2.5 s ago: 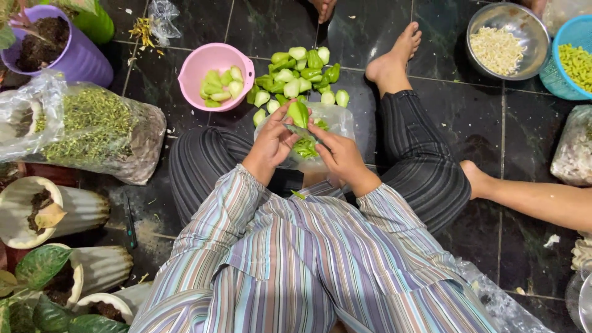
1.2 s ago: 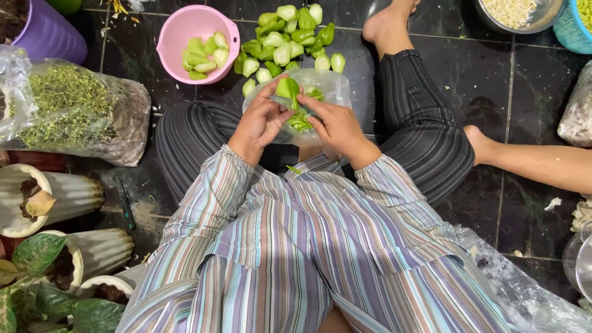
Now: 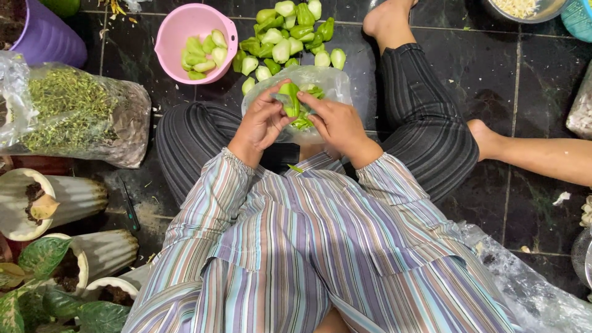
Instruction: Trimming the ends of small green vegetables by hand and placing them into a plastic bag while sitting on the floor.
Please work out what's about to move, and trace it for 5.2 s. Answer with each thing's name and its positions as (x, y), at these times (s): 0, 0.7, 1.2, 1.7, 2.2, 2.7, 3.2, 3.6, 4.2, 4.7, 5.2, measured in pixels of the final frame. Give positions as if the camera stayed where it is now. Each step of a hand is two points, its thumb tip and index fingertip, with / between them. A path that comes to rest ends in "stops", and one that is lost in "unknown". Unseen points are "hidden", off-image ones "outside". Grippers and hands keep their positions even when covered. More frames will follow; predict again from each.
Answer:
small knife with light blue handle: (283, 100) (282, 99) (283, 100) (285, 97) (283, 99) (291, 89) (284, 102) (279, 112) (279, 109) stops
light green chayote piece: (290, 98) (290, 100) (292, 101) (291, 107) (291, 105) (290, 107) (277, 92) (280, 92) stops
left hand: (283, 103)/(287, 77) (283, 105)/(288, 81) (283, 109)/(285, 91) (283, 108)/(287, 95) (285, 106)/(291, 86) (285, 105)/(290, 96) (272, 94)/(271, 83) (274, 93)/(271, 80) (275, 95)/(272, 81) stops
right hand: (310, 115)/(299, 93) (309, 115)/(298, 91) (314, 116)/(302, 92) (313, 114)/(302, 90) (312, 115)/(300, 92) (314, 108)/(301, 91) (303, 123)/(292, 102) (302, 123)/(290, 103) (303, 122)/(290, 103) (304, 117)/(291, 97) (305, 119)/(292, 96)

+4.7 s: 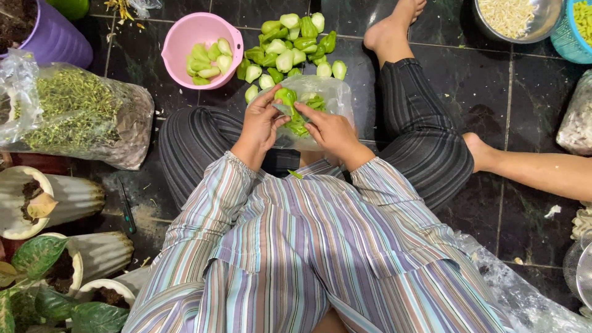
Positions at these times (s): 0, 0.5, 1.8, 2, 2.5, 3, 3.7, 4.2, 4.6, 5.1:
small knife with light blue handle: (285, 110) (285, 111) (286, 107) (286, 106) (286, 103) (288, 100) (291, 100) (304, 99) (285, 114) (285, 112)
light green chayote piece: (286, 98) (286, 100) (288, 104) (289, 107) (289, 108) (290, 112) (289, 111) (283, 102) stops
right hand: (307, 123)/(295, 103) (309, 124)/(297, 102) (311, 123)/(298, 100) (312, 121)/(298, 99) (312, 120)/(299, 99) (311, 119)/(298, 97) (312, 117)/(300, 96) (315, 112)/(305, 90) (307, 127)/(294, 104) (309, 126)/(295, 105)

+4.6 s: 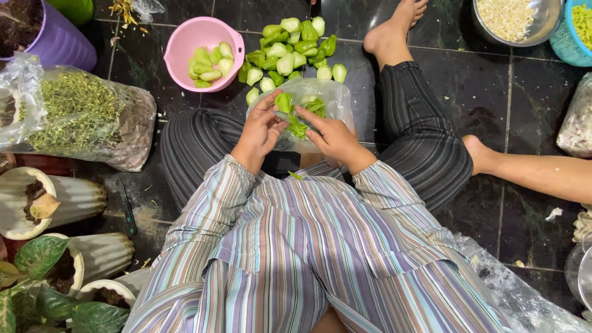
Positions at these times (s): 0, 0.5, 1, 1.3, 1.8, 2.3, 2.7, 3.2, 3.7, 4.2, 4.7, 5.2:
small knife with light blue handle: (285, 117) (285, 116) (286, 113) (286, 111) (288, 112) (288, 111) (288, 112) (289, 110) (290, 112) (317, 128) hidden hidden
light green chayote piece: (283, 102) (286, 104) (287, 104) (287, 107) (290, 110) (290, 113) (288, 116) (287, 121) (288, 127) (247, 91) (200, 60) (189, 54)
left hand: (278, 107)/(279, 91) (282, 112)/(284, 94) (281, 114)/(285, 94) (282, 113)/(285, 93) (287, 114)/(292, 94) (286, 116)/(289, 94) (286, 116)/(290, 95) (285, 116)/(290, 97) (287, 122)/(297, 102) (242, 89)/(242, 69) (214, 60)/(191, 53) (301, 134)/(302, 130)
right hand: (307, 130)/(294, 107) (309, 129)/(295, 108) (308, 128)/(296, 106) (309, 127)/(297, 106) (313, 127)/(301, 103) (313, 128)/(299, 105) (313, 129)/(298, 105) (312, 126)/(298, 108) (309, 126)/(297, 106) (326, 143)/(313, 115) (333, 138)/(317, 108) (311, 131)/(316, 110)

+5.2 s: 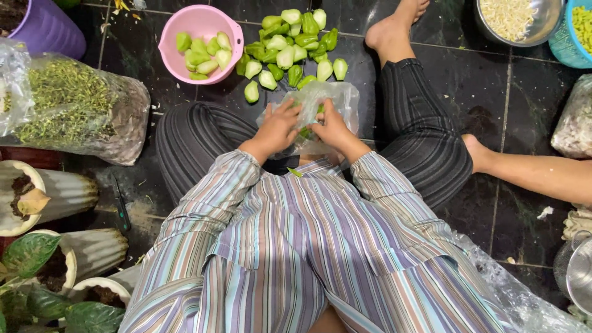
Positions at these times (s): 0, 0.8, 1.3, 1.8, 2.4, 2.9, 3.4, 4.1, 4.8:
small knife with light blue handle: hidden (331, 128) (322, 125) (331, 106) (334, 105) (334, 107) (332, 106) (334, 104) (332, 128)
pale green chayote half: (252, 92) (252, 92) (252, 82) (252, 74) (281, 90) (215, 45) (220, 46) stops
dark-skinned chayote half: (267, 80) (267, 80) (267, 80) (267, 80) (267, 80) (267, 80) (274, 86) (260, 56) (306, 126)
left hand: (299, 129)/(300, 124) (240, 76)/(244, 70) (259, 106)/(254, 91) (248, 74)/(254, 72) (274, 103)/(277, 81) (213, 57)/(205, 45) (270, 90)/(279, 82) (254, 63)/(264, 52) (303, 105)/(311, 118)
right hand: (310, 125)/(315, 104) (346, 140)/(338, 121) (331, 137)/(327, 118) (333, 123)/(330, 96) (336, 119)/(339, 94) (334, 122)/(338, 99) (333, 119)/(335, 95) (337, 119)/(341, 92) (320, 131)/(324, 101)

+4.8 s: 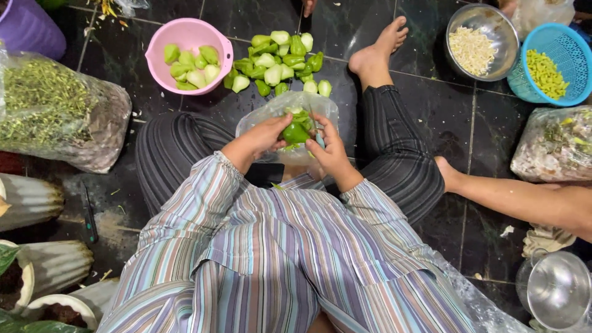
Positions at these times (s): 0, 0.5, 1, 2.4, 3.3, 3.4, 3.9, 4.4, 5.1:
small knife with light blue handle: (319, 136) (321, 121) (288, 129) (287, 133) (283, 125) (283, 125) (284, 126) (286, 122) (285, 116)
dark-skinned chayote half: (295, 132) (299, 120) (285, 109) (285, 114) (286, 118) (287, 119) (288, 122) (288, 127) (289, 121)
left hand: (292, 113)/(298, 127) (298, 124)/(301, 107) (279, 106)/(282, 107) (280, 110)/(286, 108) (283, 113)/(288, 110) (283, 114)/(287, 110) (285, 115)/(289, 110) (286, 123)/(290, 111) (292, 128)/(292, 101)
right hand: (307, 139)/(312, 110) (313, 128)/(312, 110) (298, 146)/(297, 118) (301, 144)/(291, 125) (302, 142)/(294, 121) (302, 143)/(295, 121) (303, 143)/(297, 119) (305, 141)/(298, 119) (306, 136)/(298, 115)

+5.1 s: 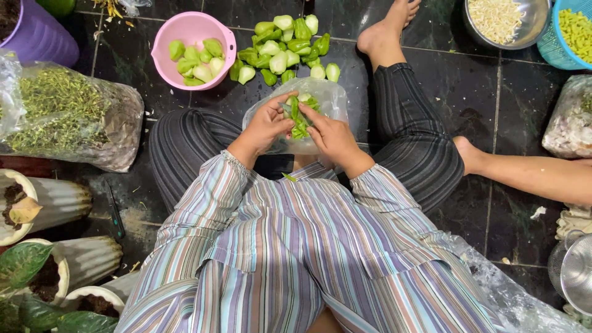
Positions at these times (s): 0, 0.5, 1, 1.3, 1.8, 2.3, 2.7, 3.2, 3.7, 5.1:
small knife with light blue handle: (288, 109) (288, 110) (291, 109) (291, 110) (297, 113) (301, 100) (303, 118) (285, 129) (285, 126) (286, 120)
dark-skinned chayote half: (292, 114) (291, 117) (288, 116) (286, 118) (289, 120) (279, 105) (275, 104) (282, 108) (280, 108) (284, 111)
left hand: (295, 121)/(295, 92) (291, 125)/(294, 96) (293, 128)/(295, 95) (292, 128)/(297, 98) (291, 132)/(298, 109) (277, 107)/(284, 88) (268, 95)/(278, 88) (273, 94)/(288, 91) (270, 94)/(283, 94) (275, 96)/(287, 95)
right hand: (311, 128)/(301, 106) (310, 128)/(299, 108) (311, 128)/(299, 105) (311, 127)/(298, 106) (311, 126)/(298, 108) (316, 114)/(304, 96) (308, 127)/(307, 104) (298, 138)/(288, 117) (300, 137)/(289, 118) (301, 134)/(292, 114)

